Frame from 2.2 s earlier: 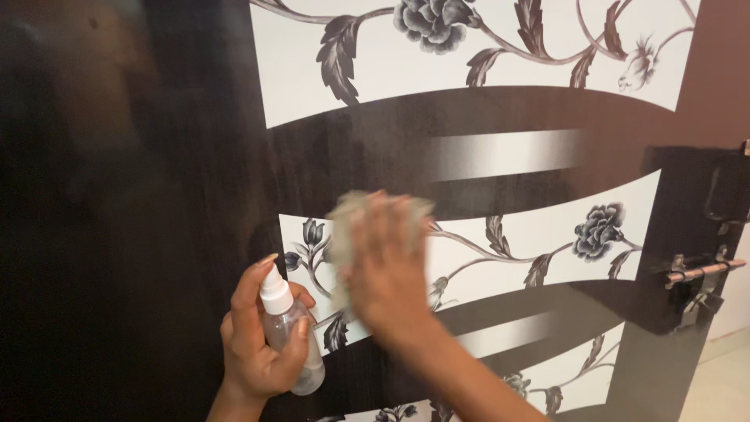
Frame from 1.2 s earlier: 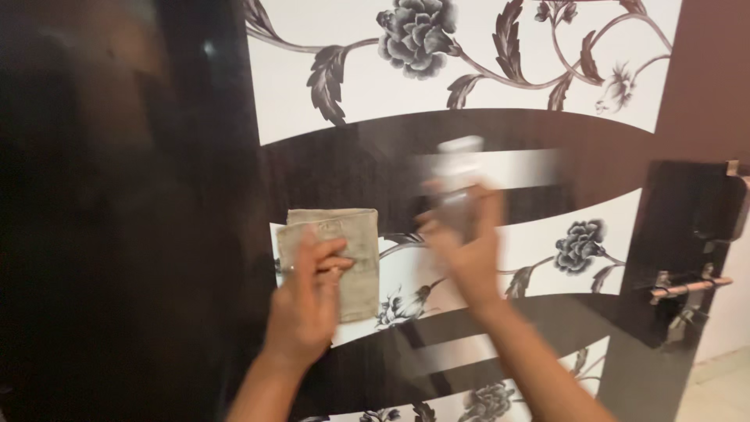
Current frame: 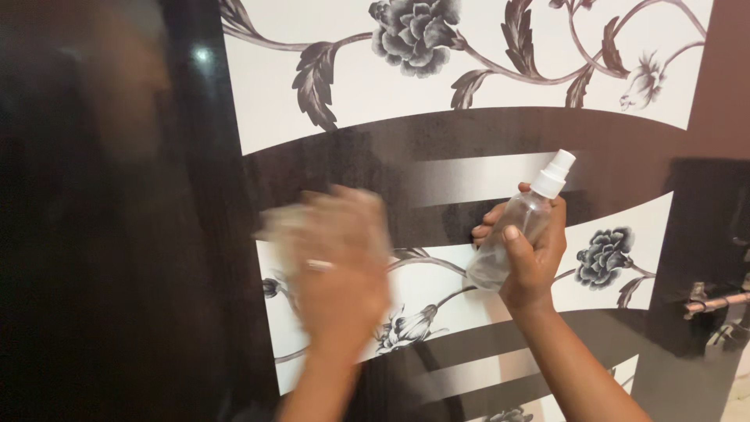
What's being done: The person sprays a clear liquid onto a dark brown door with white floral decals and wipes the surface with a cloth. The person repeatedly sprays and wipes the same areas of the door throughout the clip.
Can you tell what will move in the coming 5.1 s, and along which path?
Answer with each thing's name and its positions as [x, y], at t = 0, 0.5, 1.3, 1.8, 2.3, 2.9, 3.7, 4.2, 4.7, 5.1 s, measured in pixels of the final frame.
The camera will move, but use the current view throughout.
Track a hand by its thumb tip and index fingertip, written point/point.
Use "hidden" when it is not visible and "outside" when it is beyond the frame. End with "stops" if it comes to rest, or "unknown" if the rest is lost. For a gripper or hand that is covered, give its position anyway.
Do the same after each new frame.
folded grey-beige cloth: [322, 252] [218, 293] [376, 251] [271, 227] [303, 381] [419, 255] [394, 199] [238, 367] [396, 210] [248, 362]
left hand: [379, 260]/[348, 208] [291, 297]/[250, 247] [433, 258]/[417, 204] [342, 231]/[297, 172] [356, 386]/[344, 332] [468, 276]/[466, 219] [455, 191]/[432, 131] [309, 342]/[257, 298] [452, 224]/[432, 161] [313, 338]/[277, 296]

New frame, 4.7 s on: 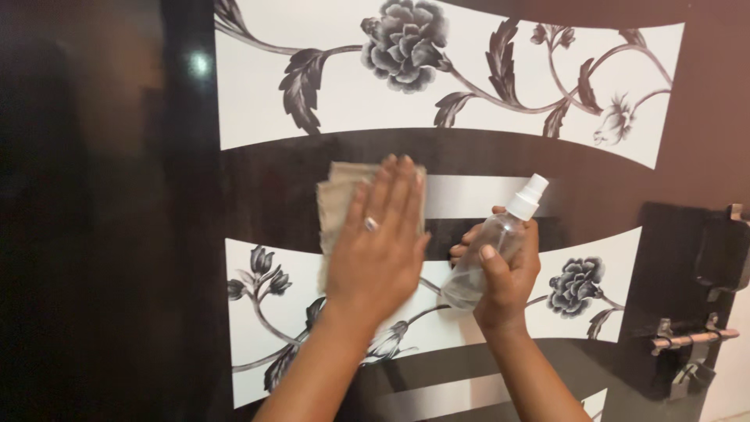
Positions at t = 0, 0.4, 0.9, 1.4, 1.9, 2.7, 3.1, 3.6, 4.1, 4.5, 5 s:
folded grey-beige cloth: [370, 223] [203, 361] [351, 336] [313, 334] [346, 255] [171, 314] [251, 251] [344, 341] [248, 340] [319, 248] [192, 279]
left hand: [422, 242]/[409, 180] [274, 342]/[243, 296] [408, 351]/[412, 296] [354, 347]/[356, 297] [392, 281]/[405, 233] [246, 295]/[204, 249] [314, 255]/[292, 199] [400, 376]/[405, 314] [315, 324]/[292, 277] [375, 264]/[371, 211] [254, 248]/[189, 206]

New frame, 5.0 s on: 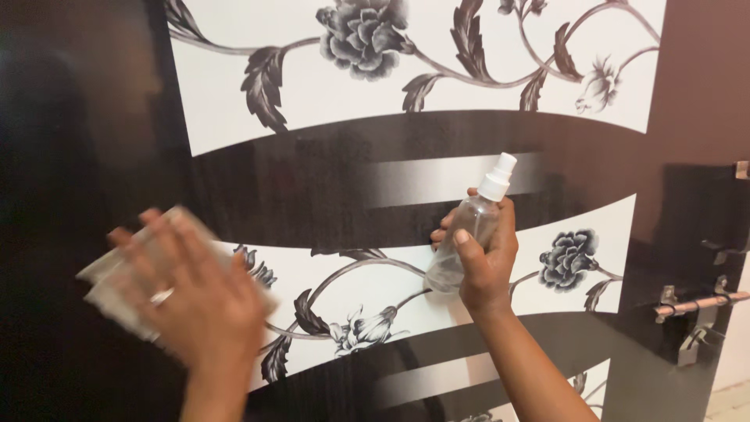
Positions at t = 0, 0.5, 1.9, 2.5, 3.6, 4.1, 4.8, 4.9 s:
folded grey-beige cloth: [173, 284] [346, 278] [141, 294] [186, 316] [315, 365] [282, 194] [346, 274] [298, 225]
left hand: [234, 248]/[162, 211] [393, 304]/[399, 253] [214, 280]/[163, 237] [256, 303]/[213, 264] [372, 383]/[373, 329] [354, 189]/[339, 129] [390, 305]/[402, 252] [358, 243]/[354, 184]

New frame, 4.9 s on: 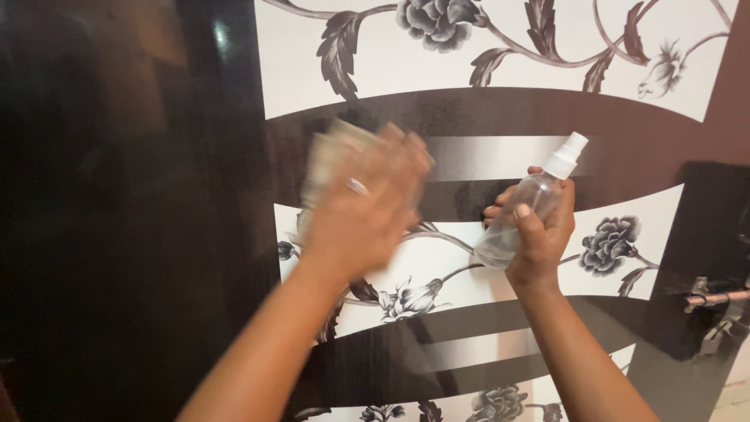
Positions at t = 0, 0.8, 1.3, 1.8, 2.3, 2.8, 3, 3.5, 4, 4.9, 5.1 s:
folded grey-beige cloth: [357, 190] [390, 216] [279, 217] [368, 171] [372, 128] [345, 290] [288, 295] [379, 333] [360, 264] [372, 274] [296, 321]
left hand: [412, 211]/[417, 153] [441, 241]/[456, 191] [339, 224]/[324, 171] [415, 176]/[417, 119] [434, 131]/[430, 63] [399, 314]/[409, 265] [349, 304]/[345, 250] [426, 351]/[428, 300] [409, 270]/[397, 223] [418, 297]/[421, 241] [349, 342]/[348, 284]

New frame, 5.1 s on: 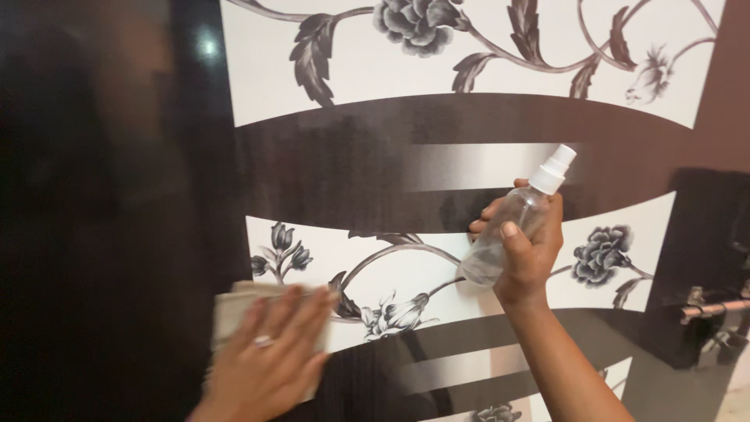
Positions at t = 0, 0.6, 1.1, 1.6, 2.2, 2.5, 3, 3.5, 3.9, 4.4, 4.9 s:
clear spray bottle with white nozzle: [516, 218] [518, 217] [518, 218] [519, 217] [517, 220] [519, 221] [516, 216] [517, 249] [387, 276] [254, 315] [254, 331]
folded grey-beige cloth: [270, 340] [360, 311] [342, 333] [357, 239] [224, 266] [378, 280] [210, 338] [380, 263] [373, 265] [366, 268] [469, 234]
left hand: [326, 362]/[325, 300] [413, 332]/[419, 278] [393, 342]/[390, 291] [410, 245]/[398, 191] [294, 259]/[255, 201] [429, 295]/[422, 238] [272, 337]/[237, 290] [430, 277]/[410, 212] [407, 280]/[394, 226] [267, 292]/[233, 233] [264, 325]/[234, 263]
right hand: [505, 225]/[520, 185] [508, 224]/[523, 183] [506, 223]/[521, 183] [509, 220]/[523, 183] [506, 224]/[521, 184] [509, 226]/[524, 184] [506, 222]/[521, 182] [517, 251]/[521, 202] [365, 304]/[392, 236] [326, 278]/[343, 235] [434, 235]/[459, 194]

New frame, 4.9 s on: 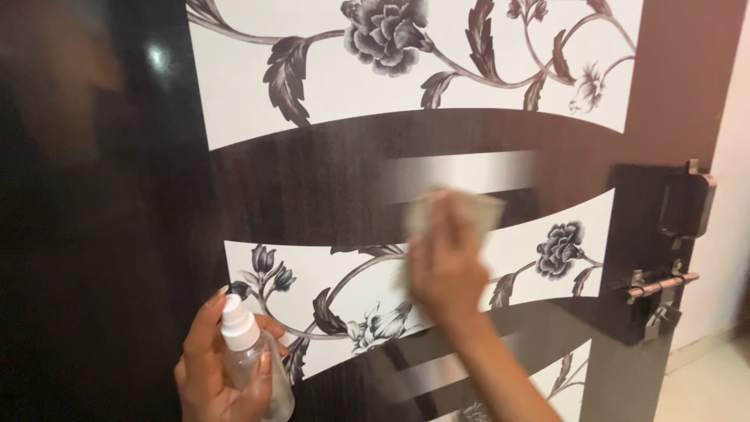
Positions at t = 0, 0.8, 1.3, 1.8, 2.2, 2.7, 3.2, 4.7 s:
folded grey-beige cloth: [451, 240] [409, 290] [340, 345] [350, 278] [497, 243] [464, 250] [415, 333] [366, 366]
left hand: [262, 356]/[226, 296] [276, 360]/[244, 299] [279, 353]/[252, 304] [280, 349]/[254, 303] [285, 349]/[260, 301] [282, 353]/[258, 305] [281, 356]/[256, 307] [285, 359]/[257, 306]
right hand: [418, 244]/[438, 204] [385, 334]/[385, 267] [327, 393]/[305, 345] [331, 317]/[328, 263] [468, 237]/[495, 191] [425, 270]/[453, 212] [399, 398]/[376, 348] [338, 384]/[334, 355]

